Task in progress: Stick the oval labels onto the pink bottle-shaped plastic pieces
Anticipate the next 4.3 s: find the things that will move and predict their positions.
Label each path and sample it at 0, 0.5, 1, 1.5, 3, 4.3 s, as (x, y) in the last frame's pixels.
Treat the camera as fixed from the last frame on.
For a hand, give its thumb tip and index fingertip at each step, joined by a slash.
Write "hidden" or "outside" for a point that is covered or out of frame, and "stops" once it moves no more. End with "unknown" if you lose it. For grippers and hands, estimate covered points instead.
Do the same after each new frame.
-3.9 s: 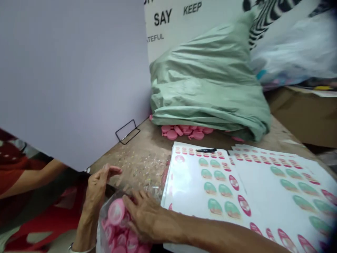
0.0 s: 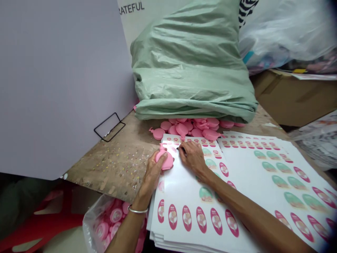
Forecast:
pink bottle-shaped plastic piece: (165, 160) (166, 162) (169, 168) (192, 184) (192, 183) hidden
black tweezers: (182, 149) (179, 144) (196, 146) (211, 173) (196, 160) hidden
pink oval label: (173, 148) (170, 147) (183, 152) (193, 183) (191, 182) hidden
left hand: (169, 153)/(167, 150) (169, 155)/(167, 151) (163, 153)/(169, 151) (174, 159)/(188, 159) (177, 166)/(179, 161) (164, 142)/(165, 132)
right hand: (181, 148)/(180, 150) (174, 146)/(180, 147) (190, 148)/(186, 146) (199, 175)/(193, 168) (184, 167)/(194, 145) unknown

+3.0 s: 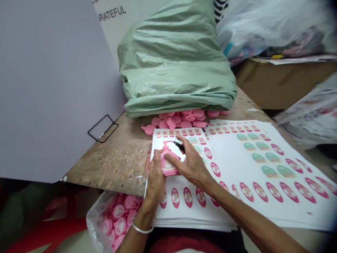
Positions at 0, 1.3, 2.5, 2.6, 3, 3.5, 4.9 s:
pink bottle-shaped plastic piece: (168, 162) hidden (142, 154) stops
pink bottle-shaped plastic piece: (150, 129) (149, 128) (159, 164) (160, 166) (160, 165) (160, 165) (169, 170)
black tweezers: (180, 147) hidden (189, 169) (186, 172) (185, 177) (185, 178) (186, 168)
pink oval label: (168, 162) hidden (142, 153) stops
pink oval label: hidden hidden (172, 176) (172, 176) (172, 176) (172, 176) (169, 169)
left hand: (161, 153)/(165, 150) (154, 136)/(154, 127) (160, 157)/(161, 155) (160, 161)/(161, 158) (159, 159)/(161, 156) (158, 158)/(161, 157) (157, 158)/(169, 155)

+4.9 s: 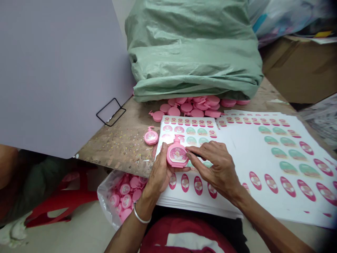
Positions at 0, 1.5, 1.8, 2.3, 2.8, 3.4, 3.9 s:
black tweezers: (197, 154) (207, 153) (200, 153) (199, 153) (199, 153) (198, 153) (190, 139)
pink oval label: (178, 155) (185, 151) (179, 153) (178, 152) (178, 153) (178, 153) (177, 155)
left hand: (166, 143)/(179, 141) (165, 139)/(173, 137) (164, 140)/(177, 137) (164, 140)/(176, 138) (163, 140)/(177, 137) (182, 150)/(179, 141) unknown
right hand: (189, 153)/(186, 149) (197, 154)/(196, 152) (190, 152)/(186, 148) (189, 152)/(186, 147) (189, 152)/(186, 148) (190, 152)/(187, 146) (173, 146)/(187, 129)

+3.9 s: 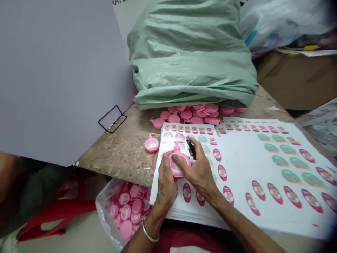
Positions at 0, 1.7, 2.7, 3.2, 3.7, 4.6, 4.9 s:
pink bottle-shaped plastic piece: (179, 163) (124, 143) stops
pink bottle-shaped plastic piece: (158, 123) (157, 119) (167, 150) (167, 150) (165, 149) (176, 156) (177, 156)
black tweezers: (191, 147) (236, 157) (178, 164) (179, 168) (178, 173) (195, 153) (195, 154)
pink oval label: (179, 163) (123, 142) stops
pink oval label: hidden (166, 169) (166, 169) (166, 170) (162, 174) (176, 155) (176, 155)
right hand: (174, 155)/(188, 137) (228, 155)/(225, 151) (174, 165)/(174, 164) (175, 166)/(176, 169) (172, 171)/(175, 171) (186, 153)/(183, 150) (186, 153)/(183, 150)

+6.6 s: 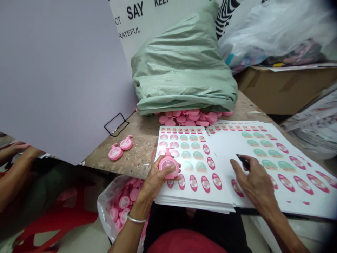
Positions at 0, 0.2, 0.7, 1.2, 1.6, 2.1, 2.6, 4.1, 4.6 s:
pink bottle-shaped plastic piece: (168, 167) (163, 167) (164, 169) (166, 170) (165, 169) (162, 169) (159, 166) hidden (177, 205)
black tweezers: (243, 161) (261, 171) (269, 173) (271, 173) (269, 174) (270, 173) (270, 174) (203, 127) (212, 141)
pink oval label: (168, 167) (162, 164) (163, 164) (165, 164) (164, 164) (162, 164) (160, 165) hidden (179, 210)
left hand: (175, 164)/(172, 158) (168, 158)/(167, 157) (169, 160)/(164, 156) (170, 162)/(166, 156) (169, 163)/(165, 157) (166, 161)/(163, 157) (161, 159)/(162, 156) unknown
right hand: (231, 159)/(237, 155) (251, 170)/(254, 166) (264, 171)/(265, 169) (267, 172)/(266, 169) (266, 172)/(264, 170) (266, 172)/(264, 170) (263, 171)/(263, 169) (204, 128)/(200, 129) (174, 132)/(176, 129)

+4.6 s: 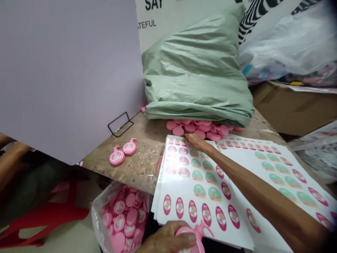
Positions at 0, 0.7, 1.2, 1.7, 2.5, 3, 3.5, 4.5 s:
pink bottle-shaped plastic piece: (190, 242) (156, 179) (157, 179) (157, 173) (156, 163) (142, 159) (139, 159) (139, 159)
pink bottle-shaped plastic piece: (178, 131) (178, 131) (178, 131) (178, 131) (178, 131) (178, 131) (177, 142) (173, 176)
black tweezers: (227, 161) (244, 192) (231, 190) (229, 189) (250, 175) (189, 130) (190, 141) (193, 169)
pink oval label: (190, 245) (157, 178) (158, 178) (157, 172) (156, 162) (142, 158) (143, 157) (144, 155)
stack of white sticker sheets: (196, 179) (195, 178) (190, 176) (187, 178) (191, 176) stops
left hand: (192, 239)/(193, 238) (157, 170)/(157, 166) (160, 172)/(158, 169) unknown
right hand: (183, 143)/(184, 139) (239, 190)/(234, 183) (230, 189)/(226, 183) (227, 191)/(225, 182) (240, 175)/(235, 169) (187, 130)/(187, 133) unknown

